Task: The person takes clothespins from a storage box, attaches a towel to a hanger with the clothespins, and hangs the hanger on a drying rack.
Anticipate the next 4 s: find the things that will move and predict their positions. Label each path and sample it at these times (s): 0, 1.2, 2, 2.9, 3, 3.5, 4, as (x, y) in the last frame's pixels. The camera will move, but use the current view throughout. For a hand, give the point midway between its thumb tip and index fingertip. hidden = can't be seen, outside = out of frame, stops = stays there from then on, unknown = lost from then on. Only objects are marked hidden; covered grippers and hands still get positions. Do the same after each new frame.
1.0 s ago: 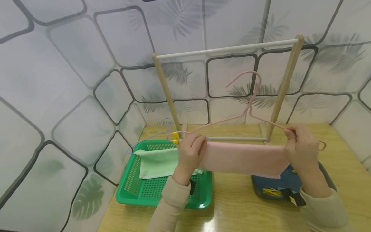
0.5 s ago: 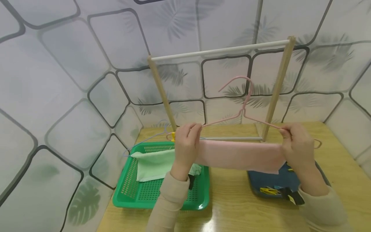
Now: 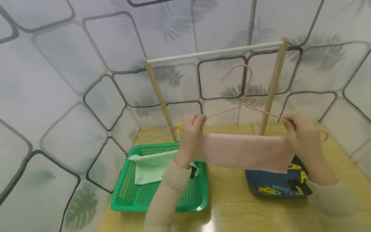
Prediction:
pink wire hanger: (242, 102) (259, 66) (256, 76) stops
pink towel: (243, 151) (260, 125) (258, 125) (263, 124) (263, 124) (256, 124) (252, 120)
left hand: (206, 118) (224, 85) (226, 90) (246, 85) (246, 85) (241, 98) (230, 130)
right hand: (283, 118) (296, 83) (291, 92) (285, 99) (285, 100) (284, 111) (255, 138)

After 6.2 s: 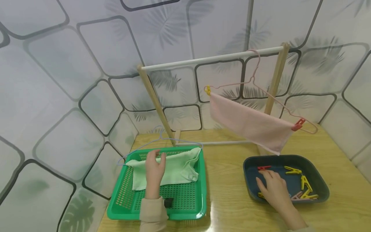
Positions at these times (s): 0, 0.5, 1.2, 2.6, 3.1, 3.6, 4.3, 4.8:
left hand: (162, 152) (148, 155) (130, 161) (122, 168) (123, 170) (126, 171) stops

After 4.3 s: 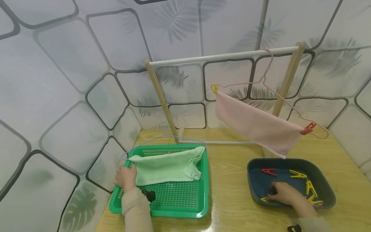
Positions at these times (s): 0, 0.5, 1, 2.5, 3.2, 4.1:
right hand: (267, 195) (270, 197) (274, 196) (273, 185) (276, 178) (282, 188)

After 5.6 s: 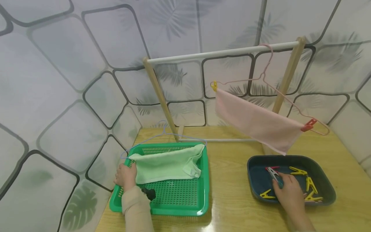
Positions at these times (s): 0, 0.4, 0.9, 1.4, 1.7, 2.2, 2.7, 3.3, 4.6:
blue wire hanger: (164, 133) (164, 133) (164, 133) (164, 133) (164, 133) (164, 133) (164, 133) (164, 133) (154, 131)
left hand: (129, 165) (129, 165) (128, 162) (133, 153) (140, 145) (152, 139) (155, 139) (153, 139) (146, 139)

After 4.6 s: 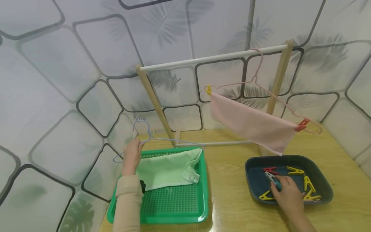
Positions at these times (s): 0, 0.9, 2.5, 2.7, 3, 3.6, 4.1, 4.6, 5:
blue wire hanger: (151, 137) (140, 120) (183, 116) (186, 117) (187, 119) (198, 127) (205, 132) stops
light green towel: (166, 170) (171, 154) (203, 159) (205, 160) (206, 161) (213, 162) stops
pale gray clothespin: (271, 177) (272, 179) (280, 143) (276, 145) (269, 146) (268, 146) (267, 147) (268, 150) (267, 151)
teal blue clothespin: (278, 185) (281, 192) stops
left hand: (142, 145) (130, 130) (167, 125) (169, 126) (171, 127) (176, 134) (181, 139) stops
right hand: (273, 181) (275, 179) (286, 149) (280, 146) (273, 147) (272, 148) (272, 150) (268, 149) (265, 150)

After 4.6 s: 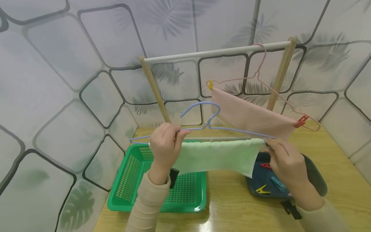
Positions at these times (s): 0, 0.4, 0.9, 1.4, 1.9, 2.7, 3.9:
blue wire hanger: (208, 126) (209, 126) (208, 124) (205, 123) (205, 122) (201, 119) (199, 120)
light green towel: (213, 156) (213, 157) (212, 158) (213, 158) (215, 160) (213, 161) (213, 164)

